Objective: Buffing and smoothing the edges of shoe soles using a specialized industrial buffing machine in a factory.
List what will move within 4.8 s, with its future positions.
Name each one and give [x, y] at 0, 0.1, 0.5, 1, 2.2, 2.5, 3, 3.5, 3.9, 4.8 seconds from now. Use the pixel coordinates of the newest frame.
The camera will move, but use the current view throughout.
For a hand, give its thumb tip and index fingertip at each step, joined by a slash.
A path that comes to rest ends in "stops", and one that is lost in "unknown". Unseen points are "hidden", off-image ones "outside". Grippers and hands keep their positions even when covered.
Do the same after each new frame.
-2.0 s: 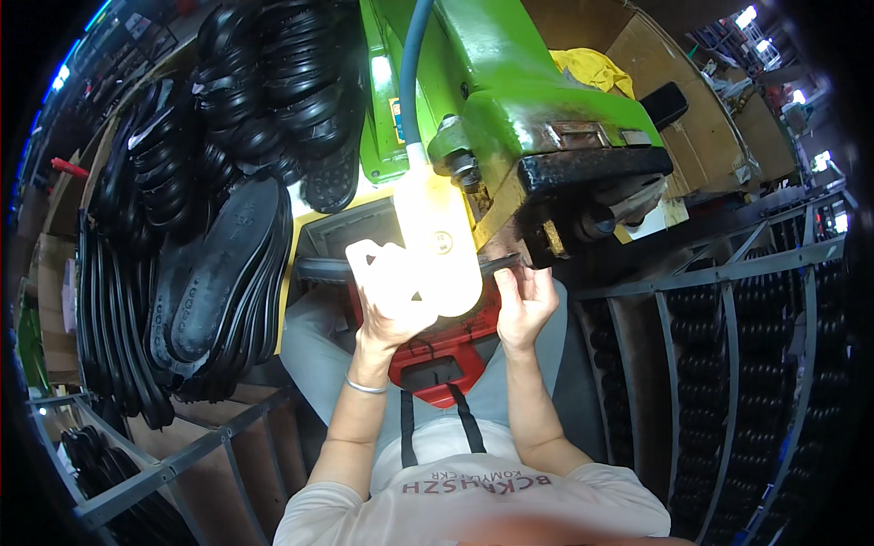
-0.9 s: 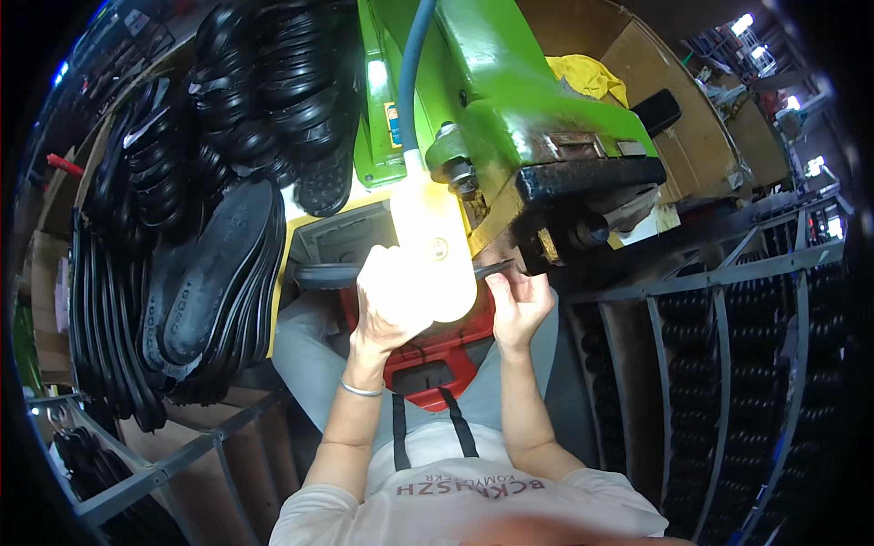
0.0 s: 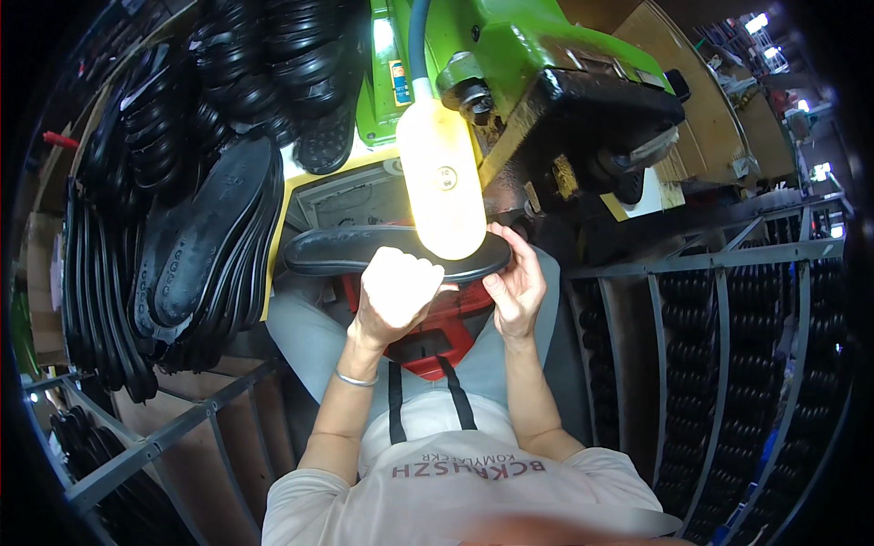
black rubber shoe sole: [399, 250] [400, 250] [414, 253] [419, 259] [414, 271] [412, 269] [406, 251] [414, 231] [410, 233] [406, 220]
left hand: [451, 286]/[440, 272] [453, 288]/[443, 273] [442, 291]/[446, 283] [427, 298]/[438, 300] [418, 297]/[388, 276] [405, 291]/[365, 266] [457, 276]/[430, 252] [470, 244]/[446, 223] [447, 247]/[420, 221] [462, 245]/[423, 192]
right hand: [483, 276]/[505, 230] [485, 276]/[505, 232] [479, 295]/[509, 258] [468, 319]/[504, 298] [480, 320]/[509, 291] [485, 306]/[511, 280] [490, 267]/[507, 236] [497, 235]/[523, 210] [486, 236]/[510, 210] [496, 237]/[521, 210]

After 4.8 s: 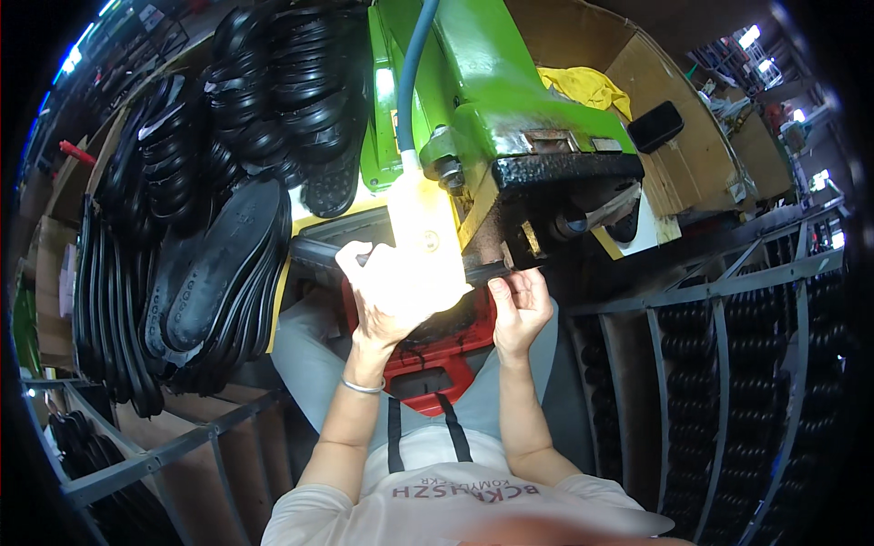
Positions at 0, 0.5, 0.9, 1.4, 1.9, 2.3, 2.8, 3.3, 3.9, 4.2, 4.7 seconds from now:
black rubber shoe sole: [406, 265] [410, 290] [400, 302] [410, 308] [434, 345] [399, 368] [391, 356] [407, 383] stops
left hand: [457, 288]/[420, 240] [424, 299]/[389, 292] [439, 337]/[418, 320] [443, 341]/[429, 329] [395, 349]/[373, 310] [392, 348]/[387, 323] [376, 339]/[366, 316] [359, 313]/[359, 300] [355, 315]/[357, 302] [354, 316]/[357, 303] [348, 317]/[354, 302]
right hand: [491, 280]/[515, 255] [454, 289]/[480, 268] [482, 326]/[496, 273] [489, 338]/[495, 281] [503, 335]/[489, 280] [457, 323]/[444, 292] [435, 419]/[423, 371] [469, 427]/[452, 387] [467, 431]/[452, 387] stops

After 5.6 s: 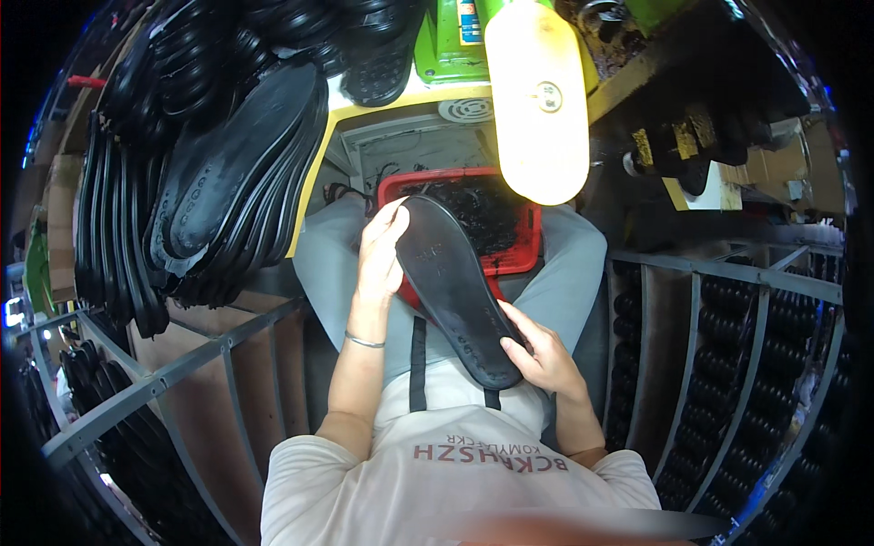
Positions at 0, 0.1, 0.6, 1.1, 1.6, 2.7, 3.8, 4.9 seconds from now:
black rubber shoe sole: [453, 289] [459, 287] [642, 229] [664, 90] [674, 81] hidden hidden [686, 101]
left hand: [404, 212]/[415, 198] [413, 211]/[424, 196] [426, 219]/[436, 209] [409, 231]/[415, 228] [416, 229]/[420, 224] [302, 230]/[298, 222] [288, 194]/[280, 187] [306, 180]/[297, 148]
right hand: [507, 344]/[504, 302] [511, 340]/[508, 300] [653, 295]/[649, 262] [683, 129]/[684, 121] [657, 113]/[670, 117] [504, 251]/[509, 240] [499, 243]/[498, 235] [531, 234]/[540, 217]

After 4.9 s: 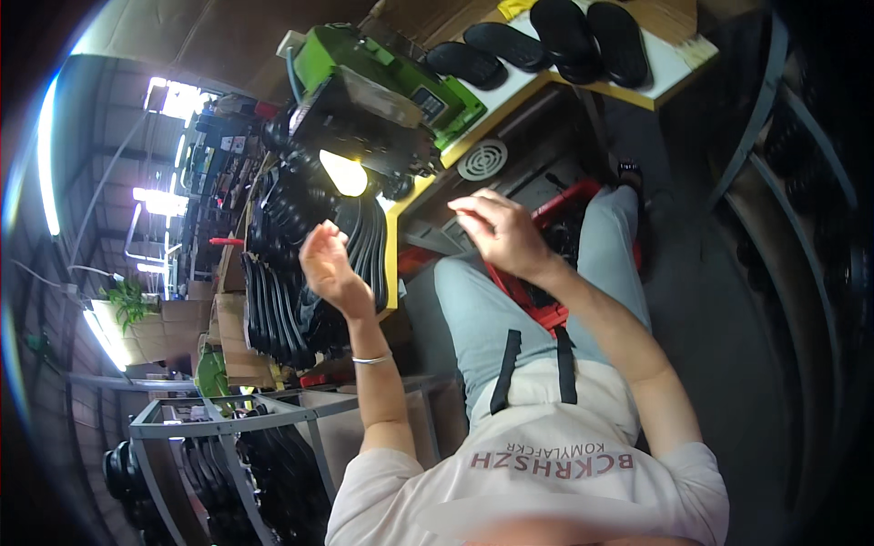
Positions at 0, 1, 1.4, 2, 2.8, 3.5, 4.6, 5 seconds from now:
left hand: [342, 237]/[332, 226] [375, 125]/[363, 109] [378, 117]/[356, 105] [380, 116]/[356, 109] [342, 118]/[339, 106] [328, 111]/[328, 102] [335, 131]/[348, 104] [384, 226]/[395, 206]
right hand: [475, 214]/[468, 201] [406, 154]/[413, 151] [414, 157]/[417, 144] [405, 155]/[416, 140] [386, 156]/[403, 143] [388, 152]/[393, 143] [388, 153]/[400, 141] [423, 151]/[425, 144]

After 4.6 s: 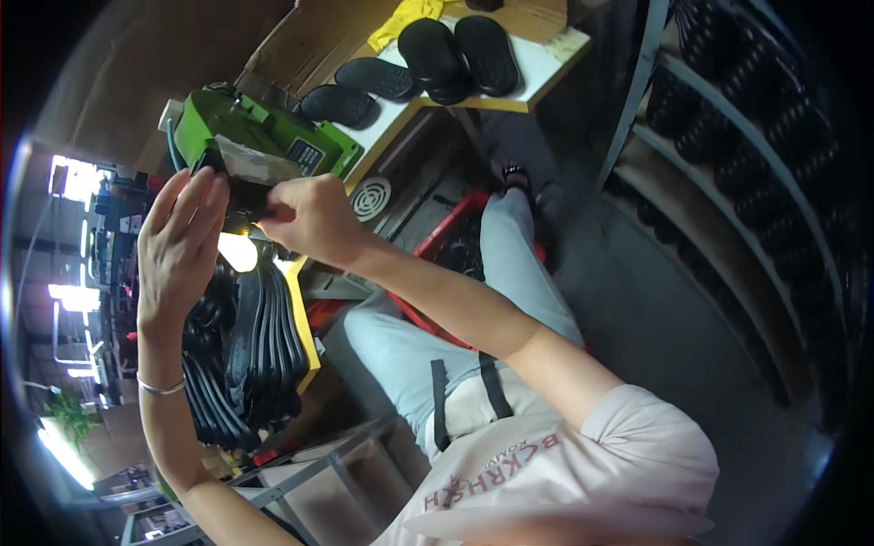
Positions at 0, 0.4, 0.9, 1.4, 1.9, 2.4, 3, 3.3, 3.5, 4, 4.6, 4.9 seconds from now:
black rubber shoe sole: [434, 55] [434, 55] [434, 55] [433, 52] [434, 54] [439, 249] [388, 308] [363, 283] [361, 280] [348, 279] [344, 282] [344, 274]
left hand: [208, 213]/[215, 183] [276, 300]/[280, 278] [343, 360]/[324, 366] [341, 343]/[328, 351] [341, 337]/[324, 348] [442, 261]/[446, 250] [360, 320]/[390, 304] [360, 313]/[335, 294] [378, 288]/[347, 287] [376, 285]/[342, 290] [373, 290]/[341, 293] [369, 279]/[336, 281]
right hand: [263, 223]/[272, 207] [296, 213]/[297, 205] [441, 113]/[438, 99] [434, 87]/[436, 70] [454, 82]/[451, 67] [460, 349]/[443, 329] [410, 252]/[410, 230] [402, 255]/[407, 226] [397, 260]/[403, 228] [394, 266]/[395, 235] [389, 275]/[389, 245] [381, 252]/[384, 225]

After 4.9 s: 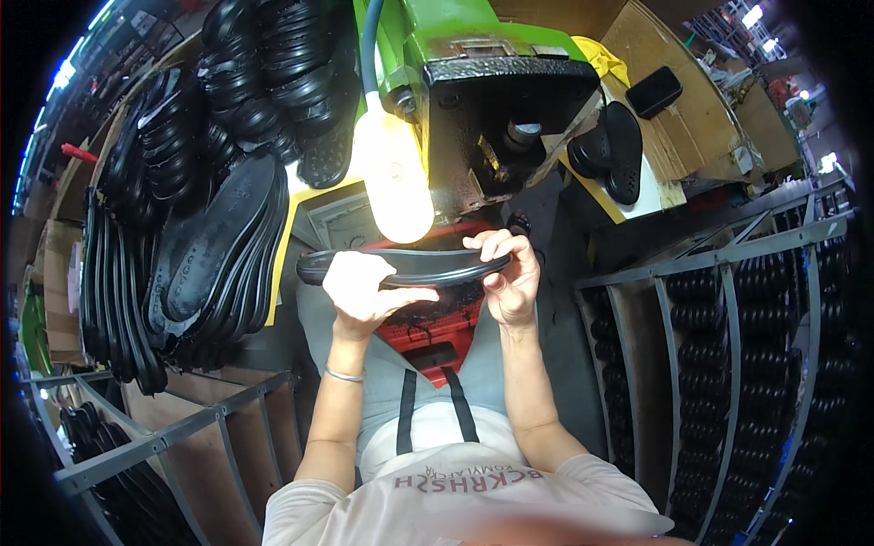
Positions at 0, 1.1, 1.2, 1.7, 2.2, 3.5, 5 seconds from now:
black rubber shoe sole: [406, 266] [401, 234] [401, 234] [384, 233] [399, 229] [384, 238] [373, 254]
left hand: [439, 294]/[401, 274] [420, 250]/[383, 232] [418, 251]/[381, 235] [411, 256]/[377, 248] [424, 241]/[402, 231] [425, 258]/[381, 254] [411, 276]/[367, 280]
right hand: [485, 285]/[494, 255] [479, 231]/[503, 203] [474, 231]/[500, 203] [463, 247]/[491, 214] [487, 233]/[512, 207] [474, 246]/[498, 211] [450, 259]/[475, 220]

